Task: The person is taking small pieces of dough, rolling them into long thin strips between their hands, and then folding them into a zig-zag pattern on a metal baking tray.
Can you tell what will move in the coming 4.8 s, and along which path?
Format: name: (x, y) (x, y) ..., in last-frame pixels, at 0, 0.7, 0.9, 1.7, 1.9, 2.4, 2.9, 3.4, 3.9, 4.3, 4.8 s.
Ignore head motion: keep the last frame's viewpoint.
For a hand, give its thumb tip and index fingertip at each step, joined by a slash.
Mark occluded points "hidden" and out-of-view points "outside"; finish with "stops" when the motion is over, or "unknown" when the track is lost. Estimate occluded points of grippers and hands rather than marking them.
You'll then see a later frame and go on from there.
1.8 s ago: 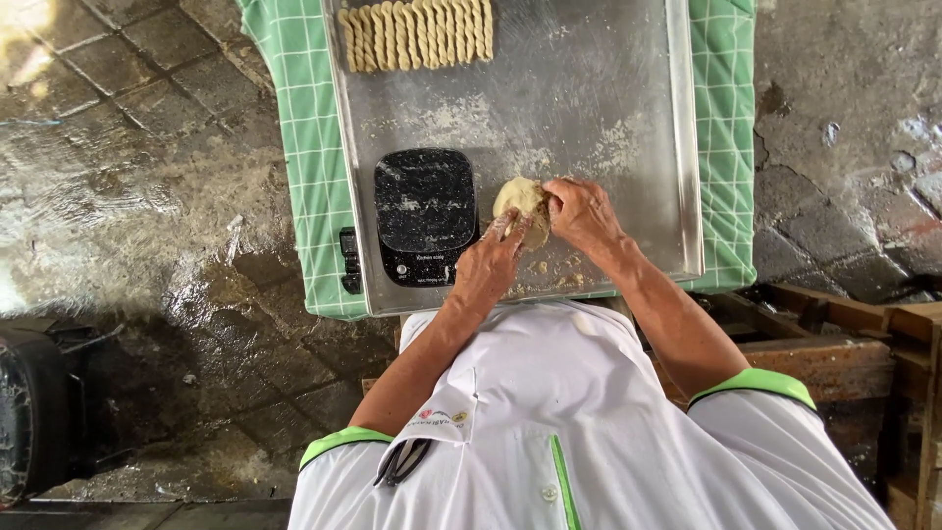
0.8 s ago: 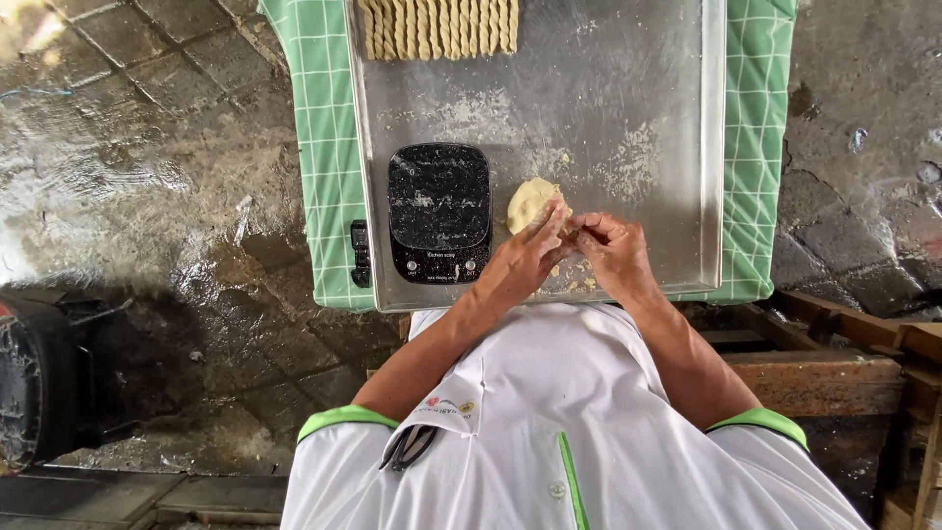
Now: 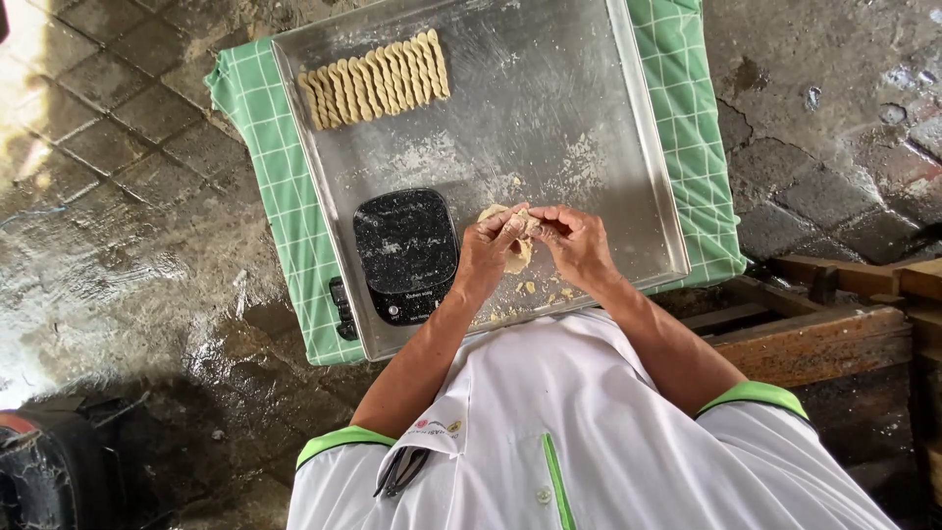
small dough piece: (527, 222) (516, 230) (521, 226) (421, 240) (419, 242) (499, 256) (412, 231) (409, 236) (500, 251) (503, 239) (510, 249)
left hand: (522, 224)/(524, 211) (509, 222)/(518, 224) (508, 219)/(515, 214) (389, 223)/(391, 220) (407, 234)/(390, 214) (506, 275)/(500, 255) (426, 239)/(406, 221) (409, 241)/(396, 227) (499, 267)/(495, 254) (510, 250)/(504, 225) (508, 250)/(505, 254)
right hand: (529, 226)/(533, 211) (521, 217)/(524, 219) (513, 241)/(523, 224) (557, 211)/(550, 218) (562, 206)/(556, 210) (502, 258)/(501, 253) (531, 219)/(531, 216) (570, 206)/(565, 200) (502, 252)/(503, 239) (515, 247)/(514, 233) (513, 258)/(520, 241)

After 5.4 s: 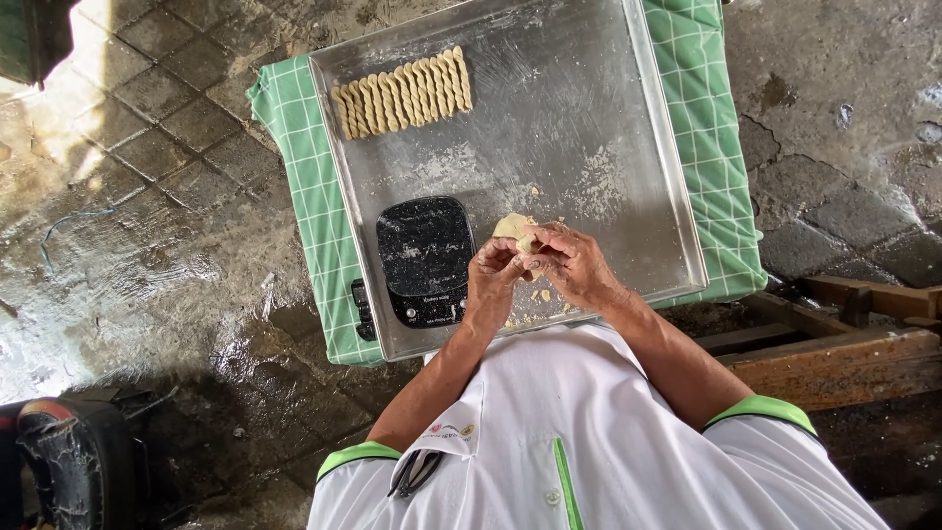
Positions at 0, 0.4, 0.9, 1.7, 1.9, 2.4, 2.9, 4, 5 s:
left hand: (532, 253)/(521, 250) (509, 248)/(521, 257) (518, 243)/(525, 230) (526, 242)/(523, 243) (521, 247)/(523, 246) (519, 244)/(526, 227) (526, 246)/(527, 240) (525, 238)/(524, 241) (531, 240)/(533, 223)
right hand: (526, 258)/(525, 229) (523, 260)/(528, 251) (532, 235)/(530, 232) (528, 246)/(529, 233) (529, 246)/(535, 239) (535, 231)/(545, 222) (537, 244)/(535, 229) (525, 245)/(533, 234) (537, 230)/(537, 223)

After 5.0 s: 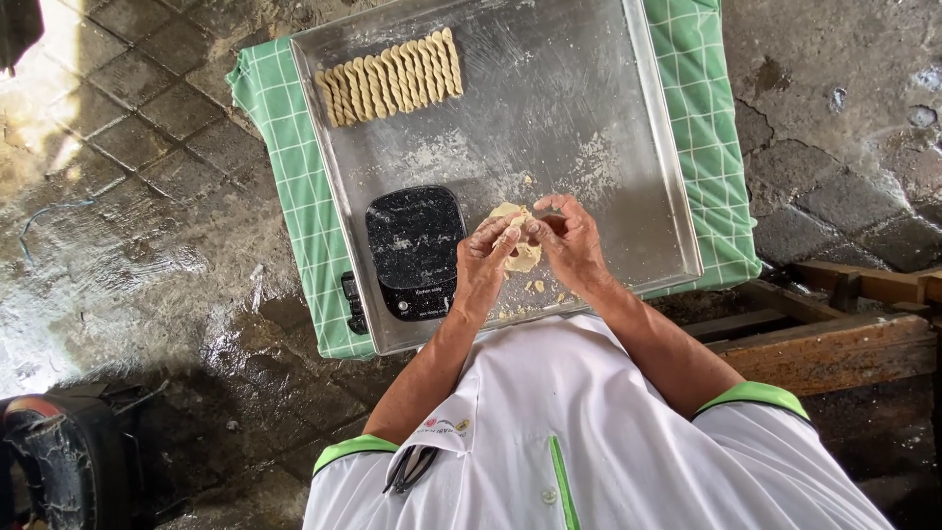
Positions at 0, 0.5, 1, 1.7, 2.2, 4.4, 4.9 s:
left hand: (524, 232)/(526, 214) (520, 225)/(521, 219) (512, 229)/(517, 232) (512, 224)/(520, 235) (525, 227)/(526, 219) (453, 269)/(481, 186) (433, 238)/(453, 149)
right hand: (530, 221)/(531, 214) (535, 218)/(538, 205) (522, 234)/(525, 218) (520, 230)/(528, 208) (523, 236)/(527, 218) (500, 260)/(518, 151) (447, 246)/(465, 156)

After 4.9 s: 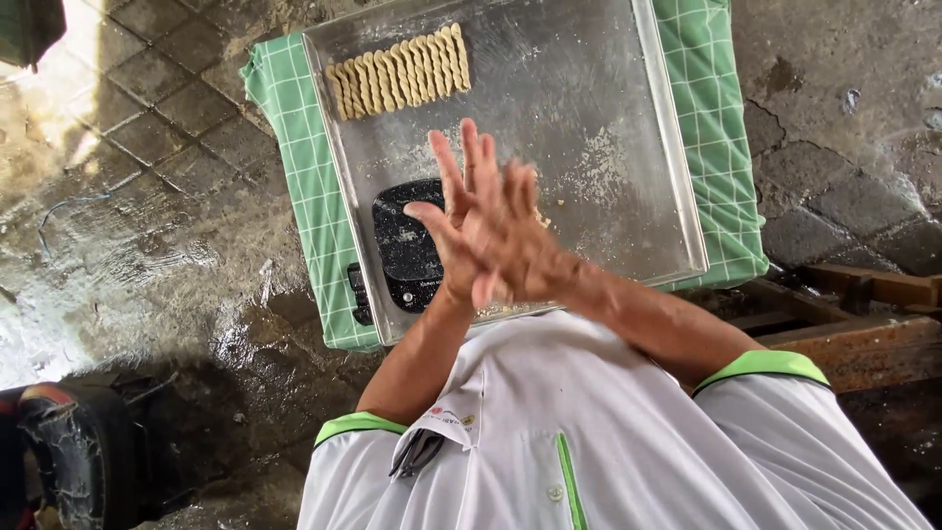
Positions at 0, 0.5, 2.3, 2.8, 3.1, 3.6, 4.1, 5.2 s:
small dough piece: hidden hidden hidden hidden hidden (463, 214) (452, 236) hidden
left hand: (436, 224)/(457, 137) (529, 187)/(464, 143) (454, 191)/(493, 134) (425, 200)/(449, 130) (433, 238)/(456, 144) (417, 182)/(463, 155) (409, 205)/(452, 187) (441, 217)/(493, 162)
right hand: (449, 232)/(468, 142) (470, 267)/(496, 192) (473, 231)/(497, 130) (492, 259)/(498, 163) (492, 210)/(514, 121) (548, 131)/(535, 104) (561, 247)/(551, 238) (444, 223)/(462, 161)

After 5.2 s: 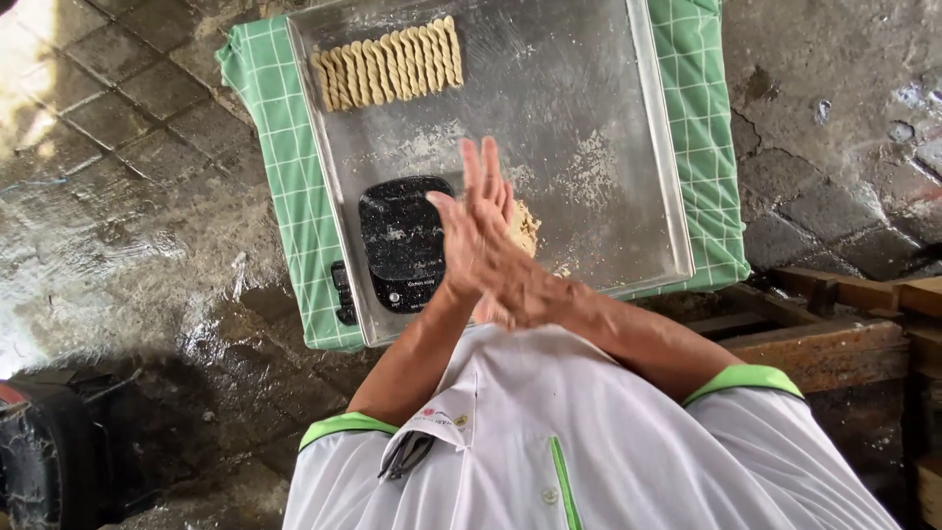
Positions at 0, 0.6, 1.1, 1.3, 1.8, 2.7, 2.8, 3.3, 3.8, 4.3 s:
small dough piece: hidden hidden hidden hidden hidden hidden hidden hidden (552, 121) (580, 188)
left hand: (437, 214)/(491, 157) (403, 152)/(412, 110) (338, 123)/(300, 110) (334, 121)/(298, 116) stops
right hand: (442, 221)/(464, 158) (534, 193)/(529, 154) (522, 137)/(518, 82) (514, 107)/(520, 47) (530, 155)/(521, 114) (510, 110)/(524, 58) (522, 159)/(534, 108) (509, 95)/(526, 41) (511, 81)/(524, 31) (558, 223)/(562, 182)

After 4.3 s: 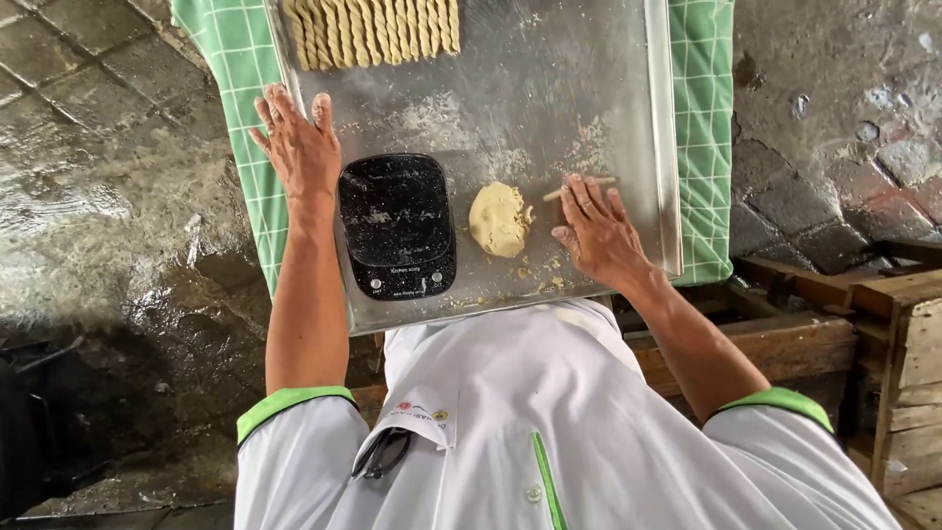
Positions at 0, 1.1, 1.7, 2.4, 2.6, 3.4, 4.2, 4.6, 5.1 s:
small dough piece: (578, 187) (558, 100) (578, 180) (576, 140) stops
right hand: (555, 224)/(561, 180) (519, 49)/outside (548, 233)/(562, 183) (550, 179)/(567, 127) (541, 204)/(538, 184) (539, 196)/(563, 144) (533, 186)/(555, 131) (524, 204)/(545, 147) (522, 186)/(538, 134)

